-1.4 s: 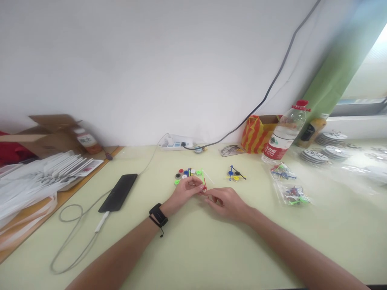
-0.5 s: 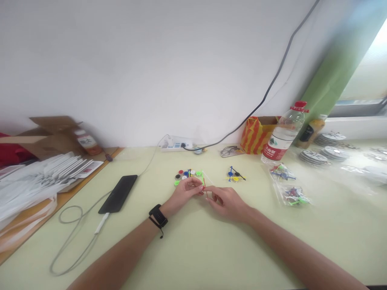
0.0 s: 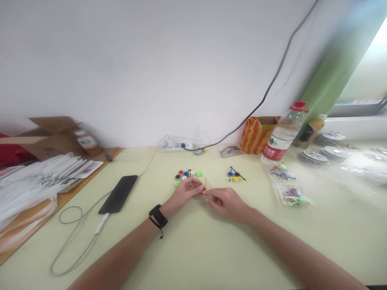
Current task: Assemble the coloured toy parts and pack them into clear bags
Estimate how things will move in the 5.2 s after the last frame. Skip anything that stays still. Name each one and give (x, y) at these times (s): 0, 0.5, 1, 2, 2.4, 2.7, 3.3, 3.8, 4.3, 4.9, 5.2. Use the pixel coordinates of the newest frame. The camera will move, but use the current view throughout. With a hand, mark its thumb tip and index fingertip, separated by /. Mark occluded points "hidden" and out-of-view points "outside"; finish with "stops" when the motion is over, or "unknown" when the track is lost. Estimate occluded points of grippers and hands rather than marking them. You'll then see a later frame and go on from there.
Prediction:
right hand: (210, 201)/(205, 198) (211, 204)/(210, 206) (211, 205)/(212, 208) (210, 207)/(209, 207) (210, 207)/(210, 208) (210, 207)/(210, 208) (210, 207)/(208, 207) (210, 207)/(208, 207) (210, 207)/(209, 207) (211, 203)/(207, 203) (209, 203)/(204, 201)

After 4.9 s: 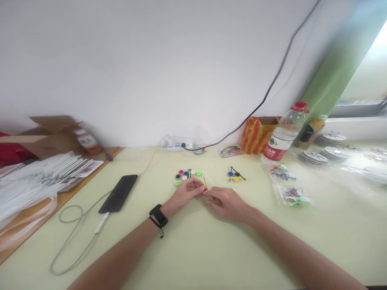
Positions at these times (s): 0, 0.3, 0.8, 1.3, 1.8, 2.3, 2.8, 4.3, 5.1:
left hand: (205, 188)/(204, 187) (205, 189)/(204, 188) (204, 188)/(203, 187) (204, 187)/(203, 187) (204, 188)/(203, 187) (204, 188)/(203, 187) (205, 190)/(204, 188) (205, 190)/(206, 188) (209, 198)/(211, 199)
right hand: (211, 203)/(207, 202) (209, 202)/(204, 200) (209, 194)/(207, 177) (209, 195)/(206, 179) (211, 188)/(209, 183) (212, 187)/(210, 185) (210, 194)/(207, 184) (209, 194)/(209, 199) (216, 201)/(222, 206)

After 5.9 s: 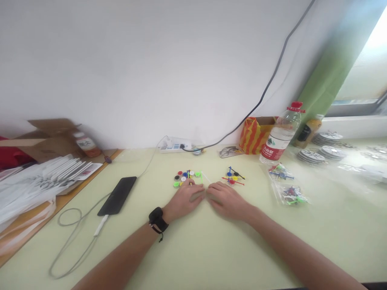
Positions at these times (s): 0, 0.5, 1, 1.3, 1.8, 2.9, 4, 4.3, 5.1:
left hand: (203, 197)/(208, 191) (203, 197)/(208, 194) (205, 202)/(210, 200) (203, 197)/(207, 197) (203, 196)/(205, 199) (205, 198)/(206, 202) (189, 181)/(192, 177) (189, 179)/(191, 180) (189, 182)/(192, 182)

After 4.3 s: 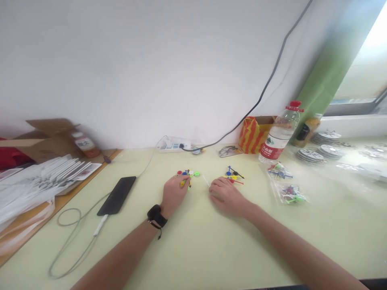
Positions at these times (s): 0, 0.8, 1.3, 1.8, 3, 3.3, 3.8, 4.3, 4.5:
green toy spinner with pointer: (197, 174) (197, 174) (200, 182) (200, 181) (207, 194) stops
left hand: (188, 179)/(190, 179) (188, 182)/(191, 181) (188, 185)/(194, 189) (188, 182)/(192, 183) (202, 193)/(207, 193) (200, 194)/(211, 194) (206, 202)/(211, 198) (195, 183)/(199, 180) (195, 183)/(199, 180)
right hand: (215, 197)/(212, 197) (214, 198)/(212, 199) (214, 197)/(208, 192) (213, 199)/(207, 192) (215, 190)/(213, 187) (215, 194)/(213, 190) (215, 194)/(213, 193) (212, 189)/(219, 200) (213, 182)/(225, 198)

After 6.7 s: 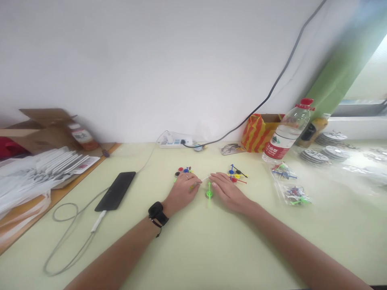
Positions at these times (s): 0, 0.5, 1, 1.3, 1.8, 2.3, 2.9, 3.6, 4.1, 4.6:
green toy spinner with pointer: (209, 193) (209, 193) (209, 195) (214, 192) (224, 187) (239, 179) stops
white toy pointer: (207, 179) (206, 180) (204, 182) (206, 190) (224, 173) (206, 180) (203, 186) (202, 190) (209, 192) (209, 190)
white toy disc: hidden hidden hidden hidden hidden (202, 183) (206, 186) (205, 189) (209, 188) (205, 184)
left hand: (198, 184)/(203, 185) (196, 180)/(204, 179) (193, 181)/(201, 182) (192, 179)/(198, 181) (196, 181)/(201, 181) (203, 181)/(202, 178) (207, 185)/(209, 183) (208, 191)/(206, 190) (209, 190)/(210, 189) (204, 185)/(204, 181)
right hand: (214, 186)/(207, 180) (212, 186)/(206, 181) (210, 192)/(204, 187) (213, 197)/(210, 203) (233, 176)/(226, 179) (213, 184)/(211, 182) (211, 187)/(208, 186) (210, 190)/(208, 188) (214, 184)/(211, 181) (215, 187)/(211, 172)

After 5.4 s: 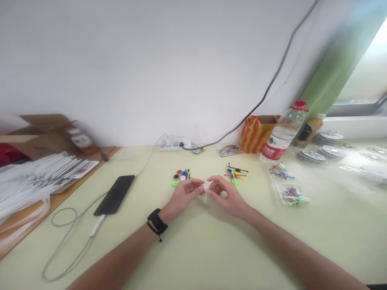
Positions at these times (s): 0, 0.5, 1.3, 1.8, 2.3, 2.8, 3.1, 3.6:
white toy pointer: (206, 194) (206, 192) (206, 193) (205, 189) (205, 193) (211, 196) (217, 180) (236, 184)
white toy disc: (206, 186) (205, 187) (204, 188) (204, 188) (205, 191) (209, 192) (218, 183) (238, 181)
left hand: (204, 189)/(205, 184) (203, 188)/(204, 184) (203, 188)/(205, 185) (203, 188)/(205, 185) (205, 189)/(206, 187) (207, 195)/(207, 191) (208, 193)/(207, 190) (211, 202)/(211, 203)
right hand: (210, 192)/(207, 182) (218, 184)/(228, 198) (214, 190)/(210, 178) (214, 191)/(220, 201) (209, 194)/(212, 198) (210, 192)/(213, 200) (218, 183)/(223, 189) (240, 179)/(248, 183)

